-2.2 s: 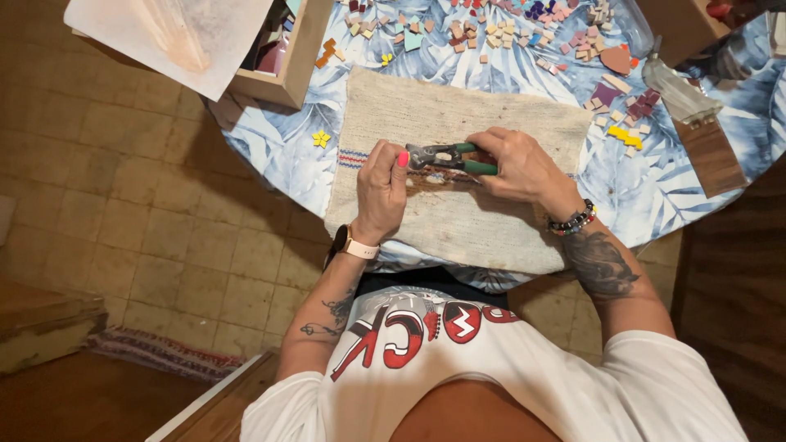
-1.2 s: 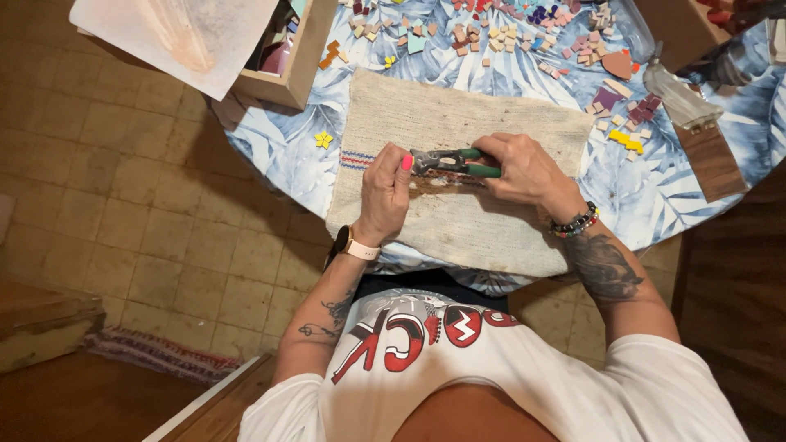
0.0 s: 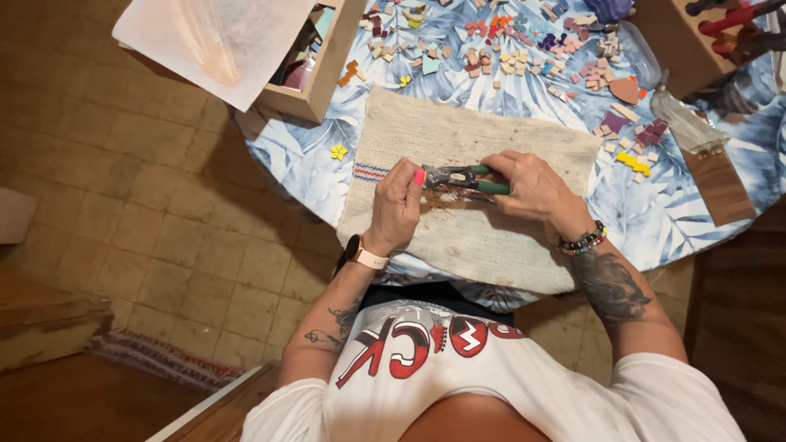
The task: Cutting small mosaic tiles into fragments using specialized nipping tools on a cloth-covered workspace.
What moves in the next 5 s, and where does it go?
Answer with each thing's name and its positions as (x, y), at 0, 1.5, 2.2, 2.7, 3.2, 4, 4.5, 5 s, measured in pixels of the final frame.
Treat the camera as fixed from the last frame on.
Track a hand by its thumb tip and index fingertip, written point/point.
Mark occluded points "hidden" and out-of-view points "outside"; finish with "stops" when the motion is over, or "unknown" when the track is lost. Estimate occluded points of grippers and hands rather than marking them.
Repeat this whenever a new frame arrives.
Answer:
green-handled tile nippers: (470, 178) (449, 246) (475, 237) (471, 234) (471, 223) (473, 223) (519, 221) (519, 225)
left hand: (420, 173)/(422, 186) (423, 178)/(435, 195) (410, 165)/(423, 185) (407, 167)/(422, 186) (415, 169)/(424, 188) (425, 173)/(425, 191) (412, 168)/(415, 190) (447, 188)/(433, 197)
right hand: (483, 193)/(482, 171) (437, 260)/(436, 231) (433, 248)/(436, 231) (423, 251)/(426, 227) (429, 256)/(432, 224) (436, 258)/(437, 226) (508, 245)/(539, 205) (506, 252)/(532, 198)

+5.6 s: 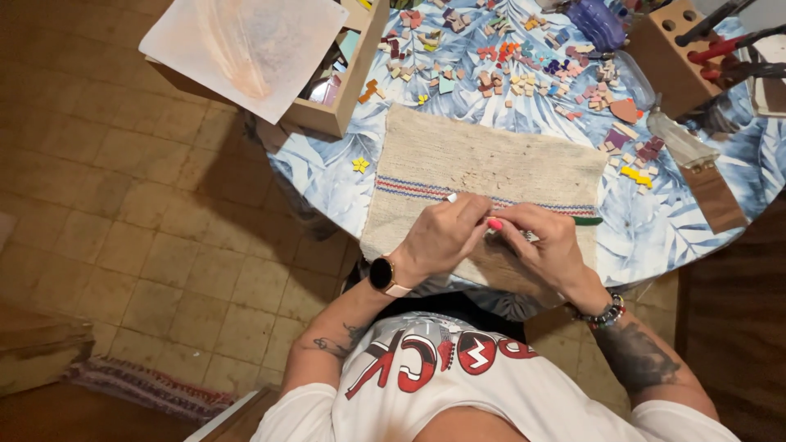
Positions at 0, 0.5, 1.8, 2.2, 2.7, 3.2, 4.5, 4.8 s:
left hand: (488, 223)/(489, 211) (463, 208)/(464, 197) (430, 184)/(428, 176) (433, 186)/(431, 177) (432, 183)/(432, 175) (432, 182)/(432, 174) (522, 110)/(509, 93) (507, 97)/(507, 88)
right hand: (495, 222)/(488, 218) (484, 194)/(479, 188) (433, 96)/(432, 88) (434, 96)/(432, 90) (434, 93)/(431, 88) (433, 90)/(431, 86) (585, 283)/(582, 283) (577, 276)/(576, 273)

